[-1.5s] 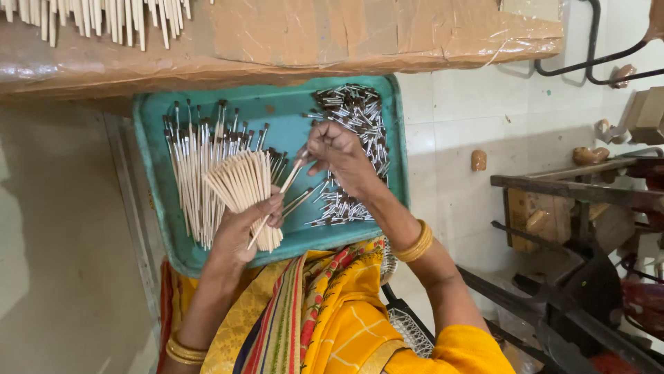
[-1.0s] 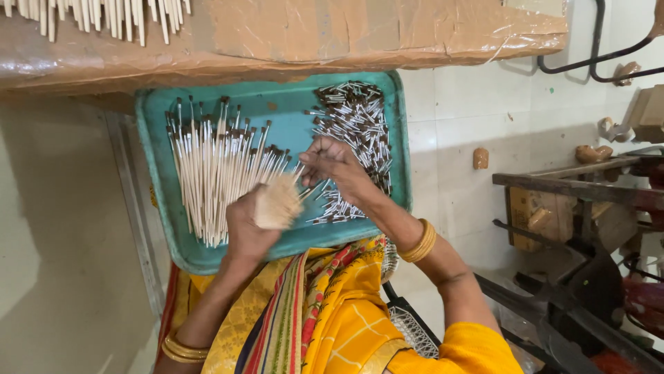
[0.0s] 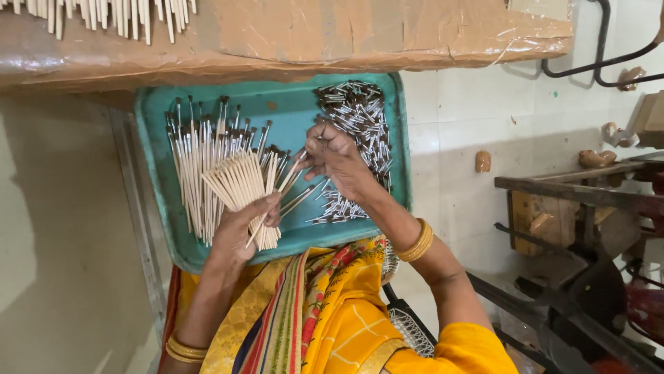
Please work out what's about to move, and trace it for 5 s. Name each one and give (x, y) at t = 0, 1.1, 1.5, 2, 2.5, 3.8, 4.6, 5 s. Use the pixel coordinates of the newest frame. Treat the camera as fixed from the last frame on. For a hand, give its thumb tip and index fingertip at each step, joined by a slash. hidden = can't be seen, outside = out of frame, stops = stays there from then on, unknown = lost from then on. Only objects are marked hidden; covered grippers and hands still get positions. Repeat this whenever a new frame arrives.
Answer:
bundle of wooden brush handles: (244, 194) (220, 201) (242, 193) (275, 214) (224, 196) (222, 202) (269, 211) (224, 209)
thin wooden paintbrush: hidden hidden (273, 201) (286, 180) hidden hidden hidden hidden
left hand: (272, 200)/(272, 194) (250, 207)/(243, 195) (269, 197)/(274, 190) (279, 209)/(272, 198) (254, 204)/(245, 190) (247, 211)/(244, 204) (280, 210)/(273, 201) (247, 217)/(244, 210)
right hand: (311, 141)/(309, 141) (319, 103)/(313, 90) (312, 142)/(311, 145) (296, 151)/(298, 158) (318, 107)/(311, 94) (293, 122)/(288, 112) (292, 164)/(295, 167) (311, 112)/(306, 102)

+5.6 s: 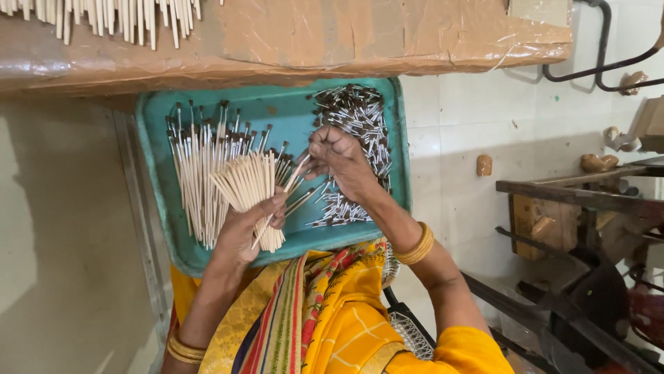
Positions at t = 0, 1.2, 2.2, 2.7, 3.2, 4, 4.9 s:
bundle of wooden brush handles: (250, 194) (228, 201) (271, 209) (218, 208) (239, 196) (275, 202) (247, 197)
left hand: (278, 200)/(280, 190) (256, 206)/(248, 193) (269, 211)/(266, 198) (245, 214)/(241, 207) (267, 201)/(268, 196) (265, 218)/(261, 192) (277, 201)/(267, 186)
right hand: (315, 145)/(313, 147) (283, 115)/(276, 105) (298, 160)/(297, 169) (325, 108)/(313, 93) (301, 149)/(301, 151) (321, 119)/(309, 108) (307, 154)/(308, 158)

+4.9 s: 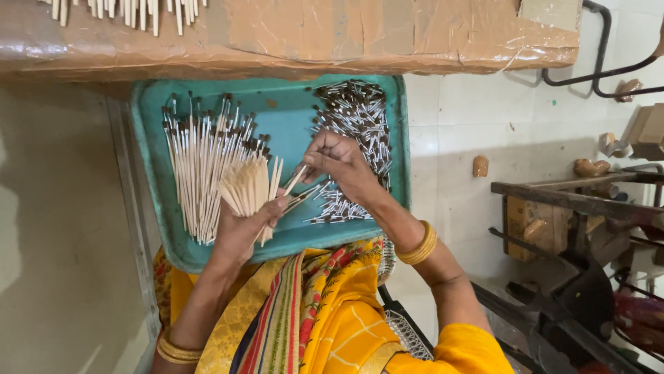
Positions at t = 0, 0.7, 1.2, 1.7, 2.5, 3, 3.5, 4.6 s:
bundle of wooden brush handles: (248, 194) (279, 216) (230, 201) (246, 191) (253, 195) (256, 205) (235, 193) (227, 203)
thin wooden paintbrush: (283, 196) (291, 184) hidden hidden hidden hidden hidden hidden
left hand: (279, 199)/(269, 183) (282, 214)/(274, 202) (256, 207)/(248, 198) (276, 199)/(278, 194) (285, 203)/(284, 198) (262, 209)/(257, 190) (265, 201)/(263, 185) (253, 209)/(250, 201)
right hand: (311, 152)/(312, 156) (305, 164)/(306, 168) (316, 116)/(314, 109) (320, 142)/(315, 144) (317, 167)/(317, 169) (322, 152)/(330, 149) (326, 118)/(327, 111) (323, 130)/(309, 115)

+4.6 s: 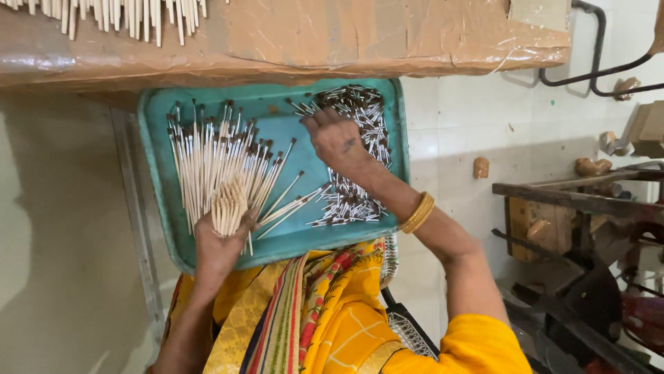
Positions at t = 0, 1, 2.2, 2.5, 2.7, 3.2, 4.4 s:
bundle of wooden brush handles: (229, 209) (265, 213) (247, 212) (221, 203) (224, 191) (223, 190) (231, 200)
left hand: (255, 214)/(252, 207) (260, 224)/(252, 199) (265, 213)/(257, 196) (248, 206)/(245, 195) (255, 195)/(244, 176) (255, 198)/(257, 187) (256, 204)/(255, 192)
right hand: (322, 137)/(308, 122) (295, 154)/(297, 148) (296, 131)/(295, 122) (307, 127)/(298, 118) (290, 135)/(294, 135) (295, 137)/(293, 141) (307, 110)/(295, 85)

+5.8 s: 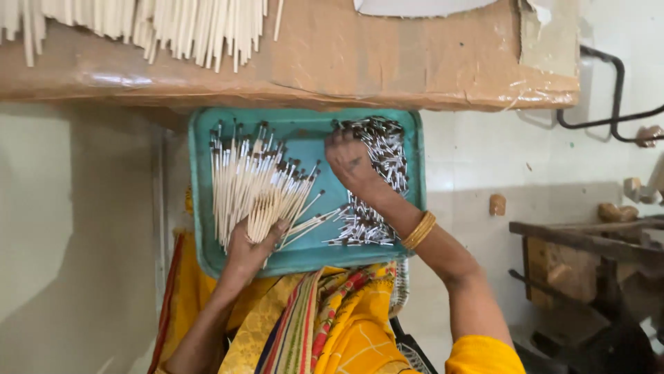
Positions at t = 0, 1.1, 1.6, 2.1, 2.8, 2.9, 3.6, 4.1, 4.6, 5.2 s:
bundle of wooden brush handles: (265, 216) (294, 223) (255, 209) (272, 199) (247, 211) (251, 209) (264, 205) (280, 226) (245, 215) (263, 208)
left hand: (282, 226)/(279, 228) (295, 228)/(292, 213) (277, 216)/(275, 210) (298, 205)/(297, 199) (269, 219)/(268, 213) (276, 214)/(274, 200) (291, 213)/(292, 207) (285, 227)/(282, 215) (265, 219)/(266, 211) (291, 211)/(290, 204)
right hand: (338, 149)/(336, 143) (320, 175)/(323, 181) (329, 136)/(326, 132) (331, 164)/(331, 167) (316, 136)/(315, 126) (310, 146)/(312, 141) (330, 163)/(330, 168) (310, 168)/(312, 173) (324, 127)/(324, 121) (325, 166)/(326, 170)

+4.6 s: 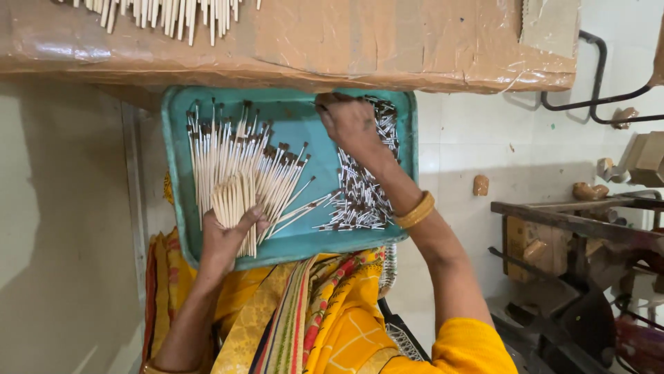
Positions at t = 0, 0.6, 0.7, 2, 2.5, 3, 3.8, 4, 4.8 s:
bundle of wooden brush handles: (234, 205) (255, 198) (255, 197) (258, 199) (275, 217) (241, 204) (269, 214) (248, 214) (262, 194)
left hand: (256, 209)/(258, 200) (285, 202)/(284, 194) (286, 203)/(285, 194) (285, 202)/(284, 197) (278, 220)/(275, 208) (269, 208)/(263, 192) (269, 217)/(266, 197) (263, 217)/(257, 206) (286, 195)/(290, 189)
right hand: (319, 111)/(320, 105) (321, 155)/(322, 158) (323, 154)/(323, 158) (323, 151)/(321, 153) (307, 168)/(306, 172) (304, 142)/(305, 141) (306, 151)/(308, 155) (330, 128)/(330, 126) (323, 146)/(320, 149)

